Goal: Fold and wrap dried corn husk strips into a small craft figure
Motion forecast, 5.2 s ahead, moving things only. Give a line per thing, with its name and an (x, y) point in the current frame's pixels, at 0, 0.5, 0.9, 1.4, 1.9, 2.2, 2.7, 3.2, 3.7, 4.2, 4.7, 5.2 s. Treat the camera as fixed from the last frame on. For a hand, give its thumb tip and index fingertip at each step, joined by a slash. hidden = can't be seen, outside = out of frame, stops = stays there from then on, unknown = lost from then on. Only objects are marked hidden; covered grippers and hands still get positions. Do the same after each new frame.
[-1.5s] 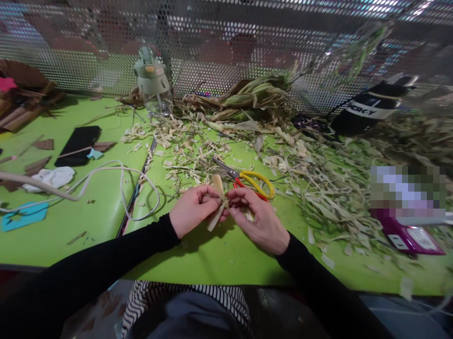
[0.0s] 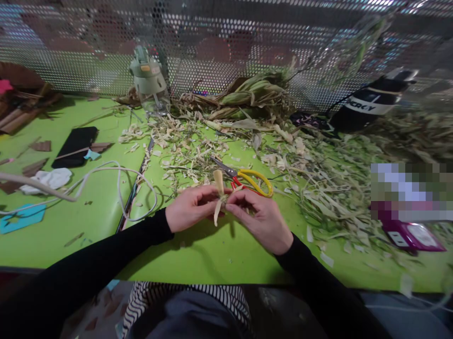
left hand: (228, 203)/(230, 194) (219, 202)/(224, 197) (228, 205)/(227, 198) (226, 206)/(224, 200) (226, 212)/(231, 205) (226, 212)/(229, 198) (227, 207)/(224, 201) (229, 211)/(224, 205) (223, 200)/(223, 190) (224, 204)/(225, 195) (228, 205)/(227, 197) (230, 214)/(229, 204)
right hand: (227, 204)/(228, 207) (228, 204)/(226, 207) (230, 201)/(230, 203) (231, 207)/(233, 214) (229, 218)/(224, 216) (233, 217)/(235, 217) (230, 220)/(226, 221) (229, 230)/(221, 230) (232, 204)/(231, 199) (234, 205)/(235, 205) (231, 218)/(220, 217) (229, 222)/(221, 221)

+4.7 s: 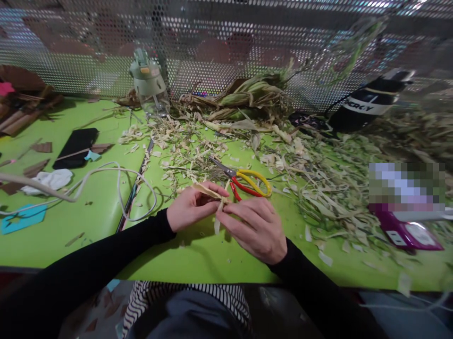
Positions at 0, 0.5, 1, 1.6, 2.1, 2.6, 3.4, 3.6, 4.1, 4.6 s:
knotted corn husk strip figure: (222, 201) (224, 206) (224, 199) (223, 196) (223, 201) (214, 192) (223, 200) (217, 196) (214, 202) (222, 194)
left hand: (226, 204)/(225, 197) (228, 213)/(227, 203) (227, 209)/(224, 195) (227, 203)/(225, 192) (225, 208)/(221, 195) (220, 192)/(216, 192) (228, 207)/(222, 203) (223, 201)/(219, 197) (220, 214)/(221, 211) (224, 201)/(222, 203)
right hand: (229, 217)/(219, 217) (228, 221)/(220, 220) (232, 209)/(234, 210) (227, 216)/(228, 211) (227, 203)/(224, 195) (223, 208)/(225, 195) (229, 200)/(229, 199) (226, 202)/(226, 198) (221, 208)/(219, 209) (228, 199)/(228, 198)

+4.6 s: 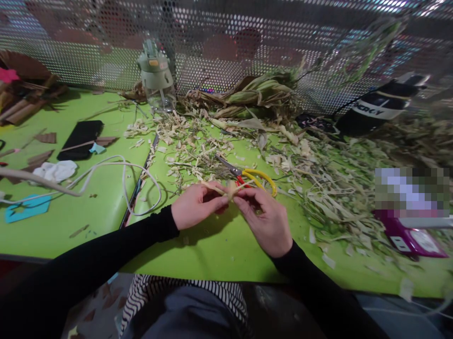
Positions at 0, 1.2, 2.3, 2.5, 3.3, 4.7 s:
knotted corn husk strip figure: (229, 193) (226, 194) (229, 205) (227, 213) (227, 220) (229, 214)
left hand: (231, 200)/(229, 202) (231, 200)/(228, 203) (232, 210)/(227, 222) (231, 219)/(226, 232) (238, 219)/(229, 227) (227, 217)/(227, 222)
right hand: (235, 198)/(235, 197) (236, 201)/(236, 199) (236, 201)/(229, 190) (229, 206)/(223, 203) (231, 217)/(230, 218) (234, 211)/(232, 216)

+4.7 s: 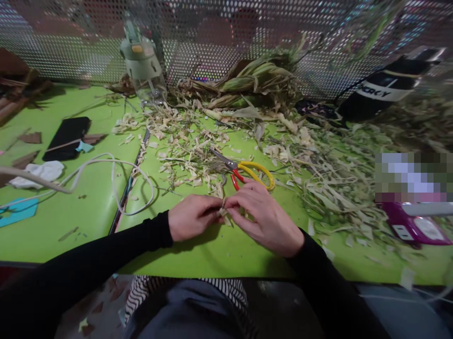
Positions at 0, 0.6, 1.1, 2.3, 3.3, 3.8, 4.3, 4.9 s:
knotted corn husk strip figure: (224, 209) (223, 209) (224, 205) (226, 195) (225, 196) (219, 199) (224, 210) (225, 182)
left hand: (222, 212)/(222, 217) (222, 211)/(223, 216) (223, 209)/(228, 211) (223, 197)/(229, 196) (227, 202)/(224, 194) (227, 213)/(224, 209) (234, 221)/(229, 226) (226, 188)/(224, 175)
right hand: (229, 207)/(227, 211) (230, 206)/(228, 209) (230, 201)/(231, 202) (232, 198)/(226, 187) (232, 208)/(240, 220) (222, 202)/(224, 194) (223, 200)/(223, 206) (220, 197)/(226, 204)

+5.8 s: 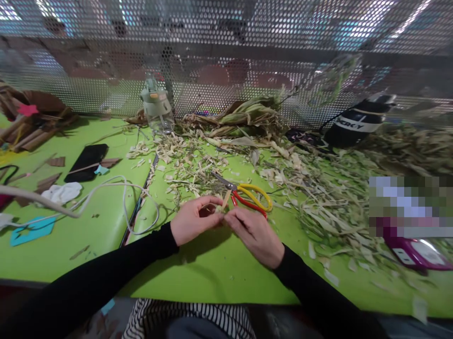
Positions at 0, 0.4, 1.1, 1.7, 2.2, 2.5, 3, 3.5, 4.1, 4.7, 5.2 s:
left hand: (227, 216)/(225, 208) (223, 219)/(222, 211) (227, 214)/(229, 212) (221, 208)/(230, 203) (229, 213)/(227, 211) (229, 214)/(225, 213) (232, 221)/(224, 222) (228, 218)/(228, 212) (230, 223)/(230, 219) (230, 235)/(223, 233) (228, 214)/(225, 211)
right hand: (226, 216)/(230, 227) (231, 214)/(231, 220) (245, 200)/(244, 197) (220, 227)/(222, 223) (223, 225)/(231, 236) (227, 231)/(242, 247) (233, 224)/(234, 237) (246, 207)/(242, 205) (235, 215)/(234, 214) (236, 216)/(235, 213) (232, 223)/(227, 222)

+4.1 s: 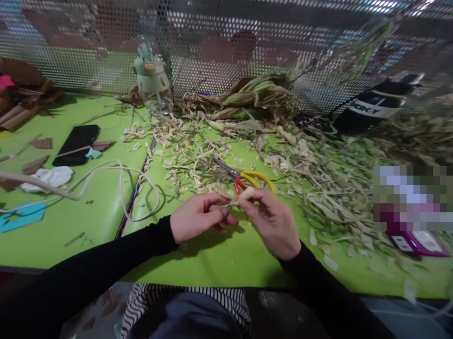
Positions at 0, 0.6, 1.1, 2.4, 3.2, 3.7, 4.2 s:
knotted corn husk strip figure: (229, 205) (228, 207) (229, 199) (205, 173) (219, 179) (218, 180) (223, 184)
left hand: (234, 211)/(234, 207) (234, 223)/(227, 221) (234, 203)/(230, 199) (204, 168)/(205, 167) (217, 185)/(219, 177) (219, 185)/(219, 177) (221, 190)/(225, 184)
right hand: (240, 203)/(239, 203) (242, 204)/(240, 201) (236, 211)/(232, 211) (225, 236)/(219, 229) (235, 204)/(230, 207) (244, 198)/(235, 207) (222, 193)/(224, 203)

